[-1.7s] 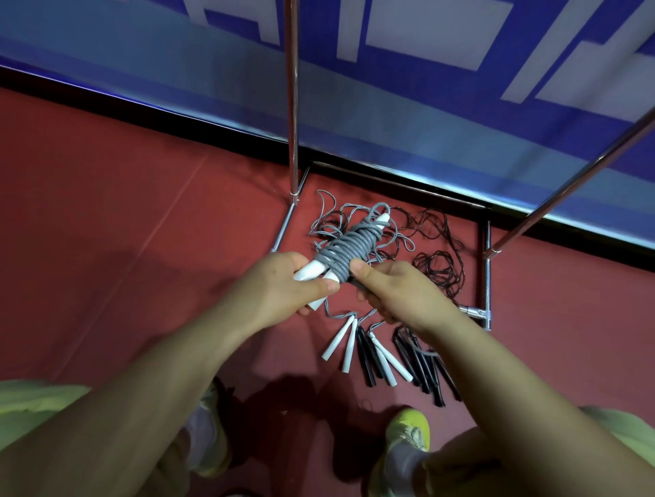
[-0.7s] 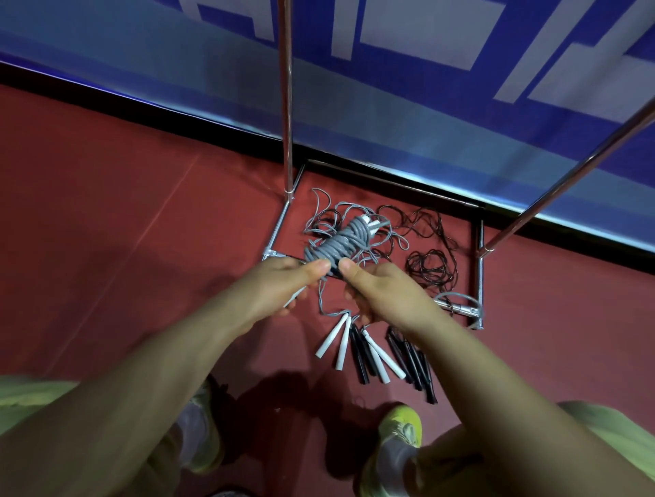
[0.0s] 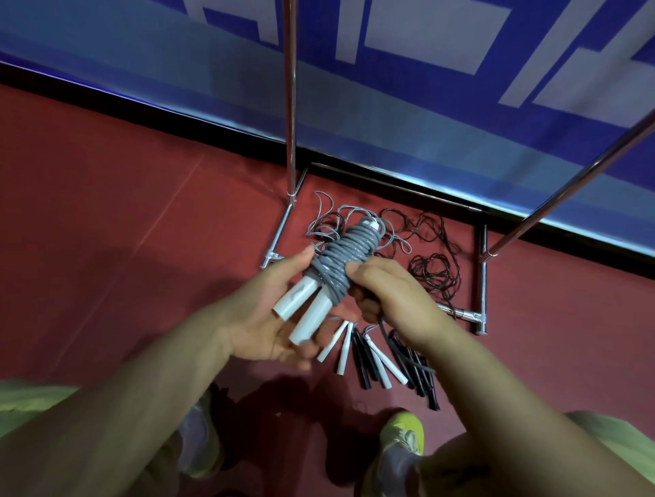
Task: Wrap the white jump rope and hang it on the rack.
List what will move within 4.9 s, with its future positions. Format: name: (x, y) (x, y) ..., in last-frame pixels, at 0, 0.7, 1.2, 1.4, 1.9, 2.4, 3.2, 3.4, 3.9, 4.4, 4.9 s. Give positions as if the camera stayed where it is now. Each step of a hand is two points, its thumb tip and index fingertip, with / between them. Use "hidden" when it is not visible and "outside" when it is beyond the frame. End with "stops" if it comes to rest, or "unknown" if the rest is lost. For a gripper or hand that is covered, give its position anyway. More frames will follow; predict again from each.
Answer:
white-handled jump rope with gray cord: (340, 262) (338, 267) (339, 281) (334, 285) (338, 289) (336, 281) (339, 281) (344, 280) (349, 284) (340, 273) (324, 272)
left hand: (318, 247)/(348, 318) (336, 279)/(317, 302) (344, 291)/(332, 293) (333, 270)/(349, 301) (345, 279)/(337, 322) (327, 267)/(344, 310) (347, 298)/(344, 280) (349, 308)/(339, 282) (347, 270)/(376, 301) (346, 284)/(343, 292) (326, 273)/(336, 268)
right hand: (346, 267)/(358, 289) (338, 271)/(344, 297) (338, 267)/(338, 276) (350, 270)/(337, 275) (346, 272)/(352, 296) (354, 268)/(365, 306) (355, 259)/(337, 302) (355, 266)/(370, 295) (363, 255)/(358, 306) (357, 267)/(353, 303) (371, 257)/(360, 284)

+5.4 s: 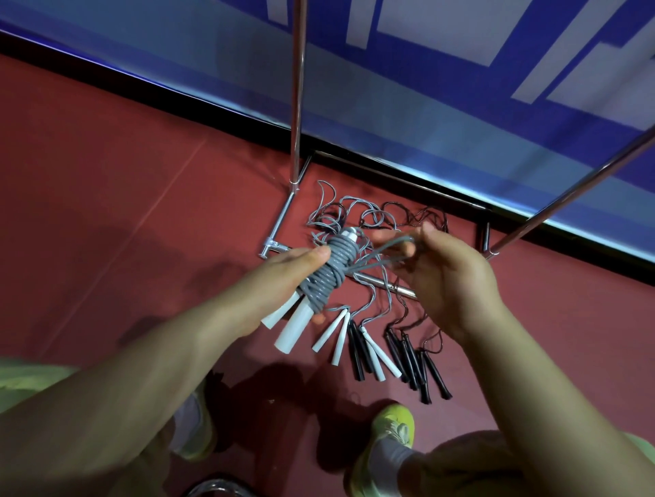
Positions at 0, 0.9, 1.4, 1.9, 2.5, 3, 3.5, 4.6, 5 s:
white-handled jump rope with gray cord: (325, 277) (328, 283) (330, 285) (338, 302) (330, 311) (373, 311) (436, 209) outside outside
left hand: (329, 246)/(338, 264) (340, 280)/(349, 241) (336, 288)/(349, 246) (339, 296)/(358, 259) (341, 293)/(360, 288) (430, 353)/(430, 354) unknown
right hand: (403, 229)/(399, 255) (370, 269)/(356, 261) (375, 266)/(360, 265) (377, 258)/(361, 263) (370, 266)/(357, 264) (491, 277)/(479, 312) unknown

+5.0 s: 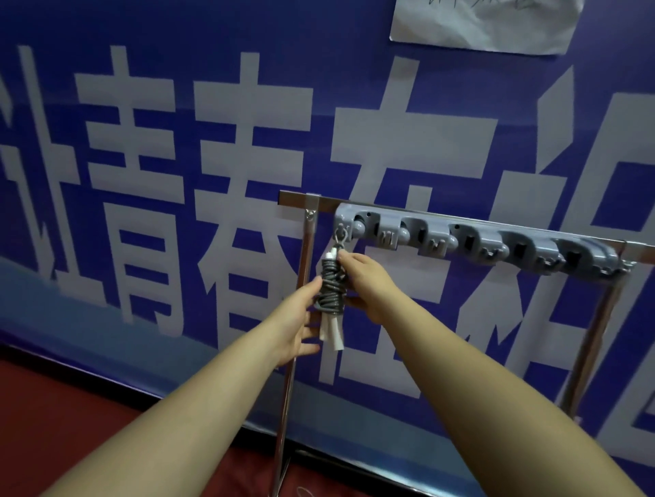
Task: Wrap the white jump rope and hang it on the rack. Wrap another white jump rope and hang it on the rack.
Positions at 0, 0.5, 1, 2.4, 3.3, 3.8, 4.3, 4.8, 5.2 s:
white-handled jump rope with gray cord: (332, 290) (336, 274) (336, 274) (336, 274) hidden hidden hidden hidden hidden
left hand: (322, 281)/(326, 297) (297, 460)/(299, 466) outside outside outside outside outside outside outside
right hand: (336, 253)/(328, 262) (326, 455)/(329, 450) outside outside outside outside outside outside outside

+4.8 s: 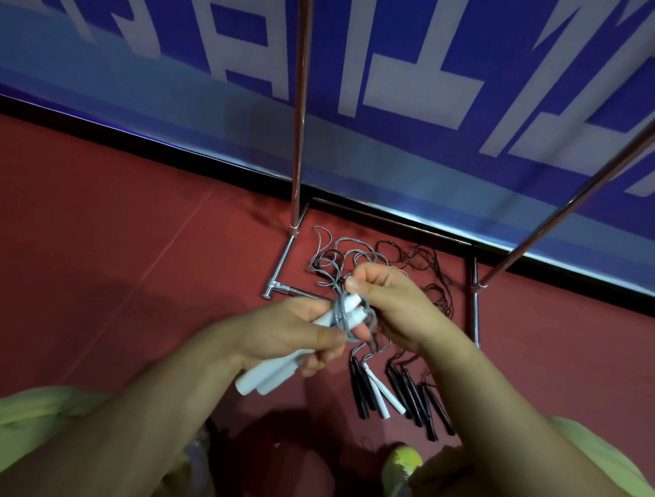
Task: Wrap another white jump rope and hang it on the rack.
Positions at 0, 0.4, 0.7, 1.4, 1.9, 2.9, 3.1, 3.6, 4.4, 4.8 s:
white-handled jump rope with gray cord: (312, 336) (297, 314) (294, 315) (303, 305) (298, 314) (310, 324) (303, 328) (318, 308) (321, 309) (301, 295)
left hand: (349, 340)/(370, 342) (339, 300)/(338, 286) (329, 282)/(335, 268) (329, 292)/(331, 295) (327, 281)/(326, 301) (349, 300)/(345, 308) (335, 302)/(339, 306) (338, 300)/(330, 323) (332, 329)/(324, 322) (317, 299)/(317, 305)
right hand: (336, 288)/(356, 297) (343, 278)/(349, 292) (333, 279)/(359, 303) (334, 277)/(358, 312) (330, 280)/(353, 315) (346, 265)/(341, 291) (338, 284)/(337, 300) (352, 270)/(349, 312) (339, 279)/(340, 310) (332, 296)/(343, 327)

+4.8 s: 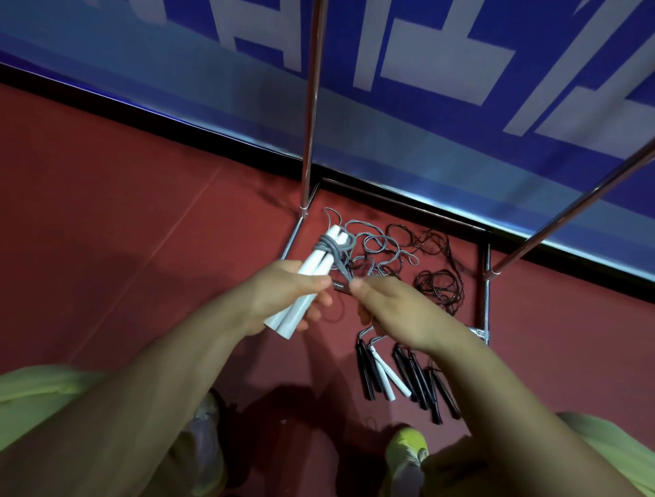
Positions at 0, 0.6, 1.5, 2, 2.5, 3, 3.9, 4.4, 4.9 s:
white-handled jump rope with gray cord: (313, 277) (334, 348) (325, 296) (323, 292) (364, 405) (330, 304) (337, 298) (340, 286) (344, 274)
left hand: (330, 281)/(330, 287) (352, 363)/(343, 372) (345, 304)/(344, 307) (340, 302)/(337, 305) (369, 428)/(366, 433) (344, 313)/(347, 320) (346, 325)/(331, 303) unknown
right hand: (346, 278)/(356, 310) (356, 327)/(363, 340) (345, 265)/(352, 307) (357, 303)/(375, 317) (358, 382)/(367, 374) (345, 277)/(332, 294) (341, 282)/(345, 286) unknown

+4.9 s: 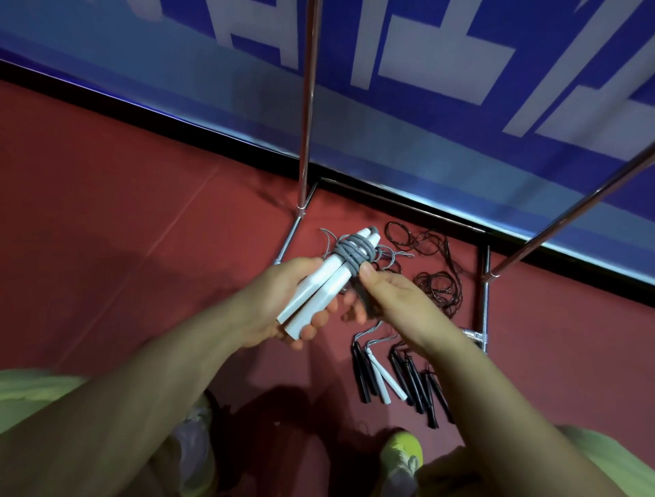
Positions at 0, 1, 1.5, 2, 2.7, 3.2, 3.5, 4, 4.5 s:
white-handled jump rope with gray cord: (334, 277) (329, 271) (333, 273) (333, 277) (336, 267) (344, 275) (340, 276) (334, 277) (338, 261)
left hand: (325, 262)/(336, 310) (327, 292)/(308, 277) (338, 286)/(332, 309) (333, 265)/(322, 314) (325, 273)/(301, 294) (347, 288)/(327, 289) unknown
right hand: (354, 259)/(345, 301) (339, 258)/(337, 265) (348, 260)/(347, 248) (344, 270)/(340, 282) (339, 264)/(331, 303) (349, 262)/(357, 287) unknown

